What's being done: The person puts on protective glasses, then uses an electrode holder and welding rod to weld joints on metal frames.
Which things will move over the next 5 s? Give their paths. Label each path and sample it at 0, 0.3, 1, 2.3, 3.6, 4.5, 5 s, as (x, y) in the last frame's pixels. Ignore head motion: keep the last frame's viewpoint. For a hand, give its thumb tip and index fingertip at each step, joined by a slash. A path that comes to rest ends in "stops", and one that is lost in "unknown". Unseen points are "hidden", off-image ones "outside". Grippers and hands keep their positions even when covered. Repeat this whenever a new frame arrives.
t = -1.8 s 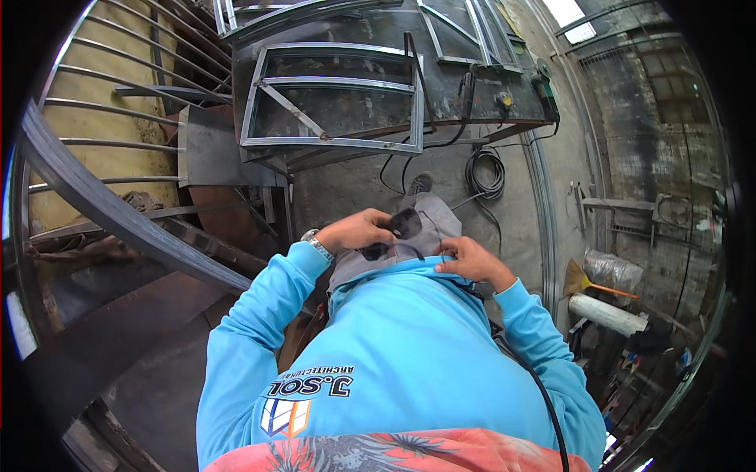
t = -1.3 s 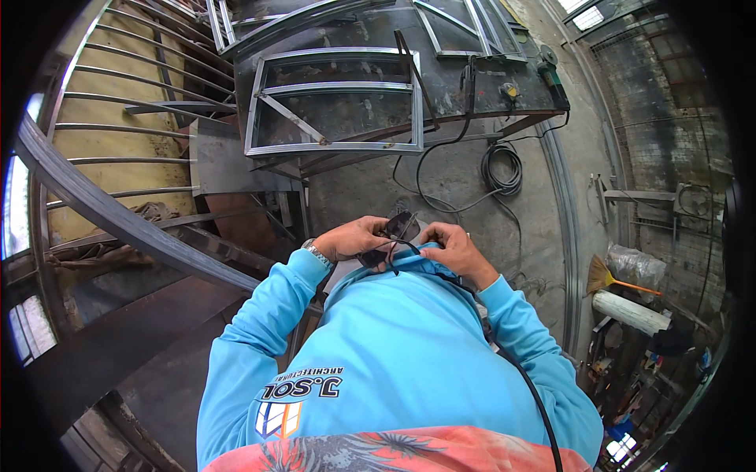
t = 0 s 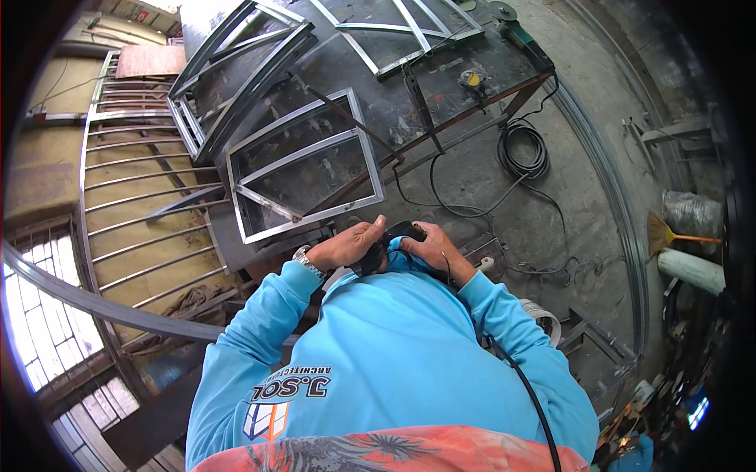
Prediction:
dark protective glasses: (389, 242) (371, 236) (349, 234) (357, 195) (389, 210) (380, 205) (369, 211)
left hand: (383, 216)/(382, 257) (376, 220)/(370, 239) (350, 216)/(348, 234) (357, 218)/(377, 180) (371, 270)/(404, 206) (360, 252)/(391, 222) (353, 235)/(385, 230)
right hand: (397, 236)/(406, 235) (382, 219)/(392, 218) (377, 228)/(384, 230) (398, 235)/(396, 224) (383, 236)/(392, 223) (387, 236)/(399, 214) (401, 209)/(393, 182)

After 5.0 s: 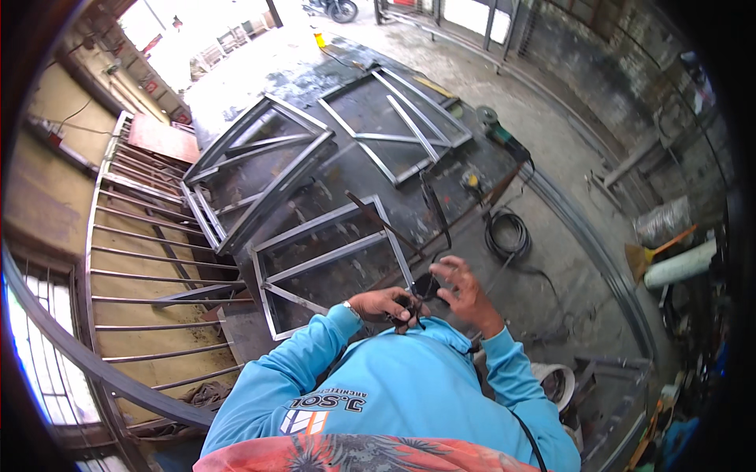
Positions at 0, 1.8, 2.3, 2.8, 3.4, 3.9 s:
left hand: (407, 318)/(428, 313) outside outside outside (368, 357)/(364, 354) (379, 397)/(375, 394)

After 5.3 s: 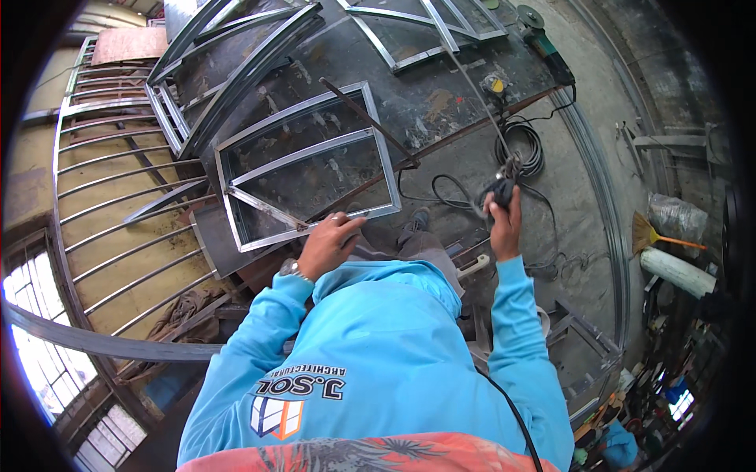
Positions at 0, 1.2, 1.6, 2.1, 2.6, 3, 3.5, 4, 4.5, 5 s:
black electrode holder with welding rod: (502, 190) (390, 188) (388, 168) (350, 158) (337, 159) (334, 157) (331, 158) (329, 158) (330, 157) (341, 166)
left hand: (356, 241)/(363, 221) (381, 212)/(385, 189) (320, 158)/(306, 133) (315, 137)/(300, 111) (317, 137)/(301, 111) unknown
right hand: (493, 201)/(494, 191) (393, 209)/(428, 194) (394, 202)/(432, 179) (381, 202)/(420, 188) (374, 204)/(416, 183) (376, 201)/(416, 185) (374, 201)/(416, 184) (372, 201)/(415, 184) (382, 201)/(421, 191) (378, 207)/(416, 191)

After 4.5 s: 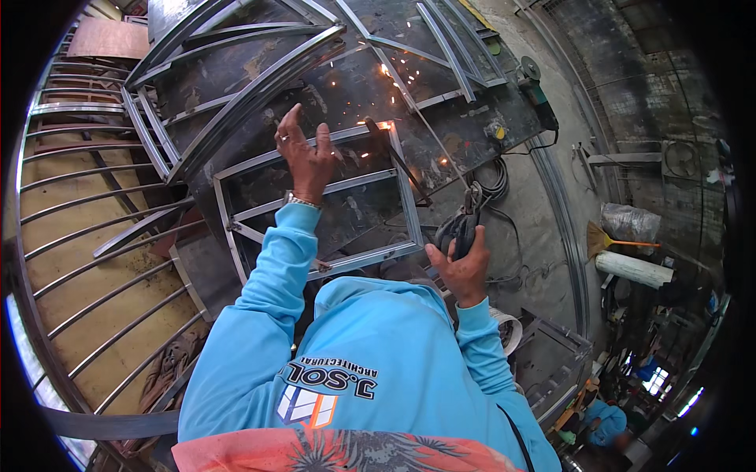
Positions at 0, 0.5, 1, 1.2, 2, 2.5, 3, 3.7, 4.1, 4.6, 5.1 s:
black electrode holder with welding rod: (463, 228) (445, 231) (440, 230) (440, 230) (440, 232) (436, 230) (443, 234) (439, 230) (446, 235) stops
left hand: (323, 129)/(299, 106) (320, 162)/(305, 139) stops
right hand: (426, 245)/(456, 234) (417, 249)/(444, 232) (413, 247)/(442, 232) (413, 247)/(441, 232) (412, 247)/(439, 233) (409, 246)/(436, 238) (413, 249)/(439, 239) stops

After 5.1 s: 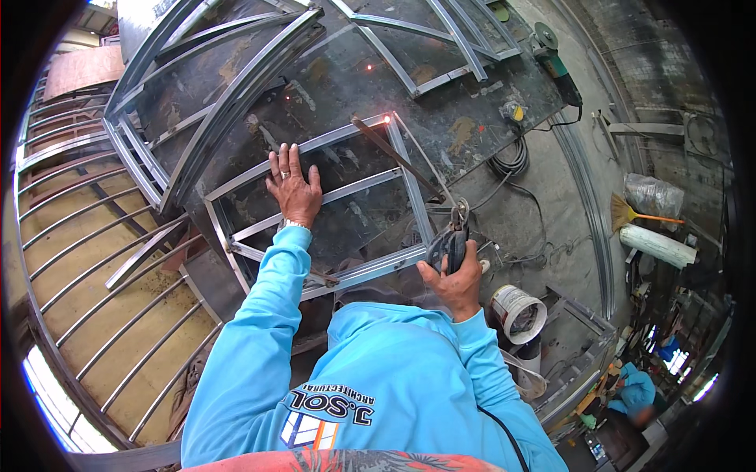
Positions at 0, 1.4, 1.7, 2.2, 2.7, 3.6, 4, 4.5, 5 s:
black electrode holder with welding rod: (451, 245) (309, 249) (306, 250) (307, 247) (307, 252) (314, 253) (305, 252) (308, 246) (311, 248)
right hand: (419, 262)/(449, 251) (305, 285)/(315, 251) (300, 289)/(312, 254) (301, 288)/(317, 257) (301, 291)/(311, 255) (304, 290)/(316, 249) (298, 289)/(311, 257) (303, 288)/(315, 252) (305, 286)/(314, 249)

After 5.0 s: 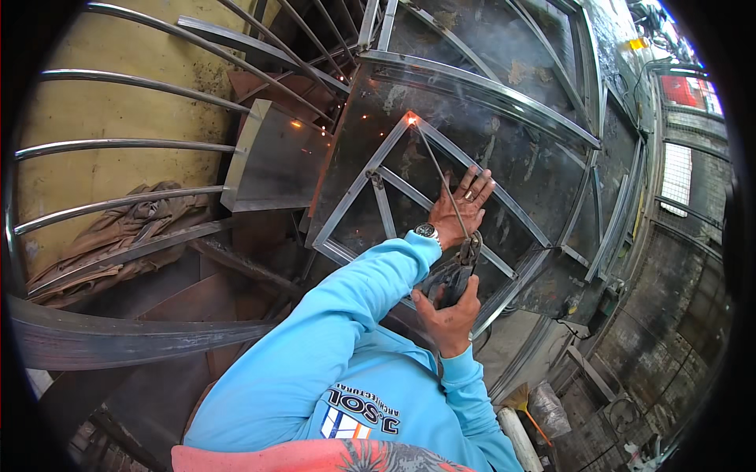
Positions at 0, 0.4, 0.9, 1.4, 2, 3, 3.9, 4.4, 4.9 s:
black electrode holder with welding rod: (458, 276) (456, 273) (469, 299) (466, 385) (414, 421) (388, 409) (410, 413) (465, 435) (456, 430)
left hand: (482, 212)/(492, 182) (480, 212)/(492, 182) (481, 211)/(491, 181) (463, 195)/(474, 164) (532, 327)/(539, 320) (439, 327)/(437, 325) (456, 304)/(458, 295) (391, 319)/(387, 303) (344, 299)/(343, 289)
right hand: (415, 291)/(455, 277) (413, 289)/(451, 278) (420, 307)/(473, 290) (439, 371)/(473, 377) (420, 411)/(414, 408) (400, 405)/(384, 399) (418, 405)/(408, 403) (446, 439)/(461, 424) (418, 437)/(451, 425)

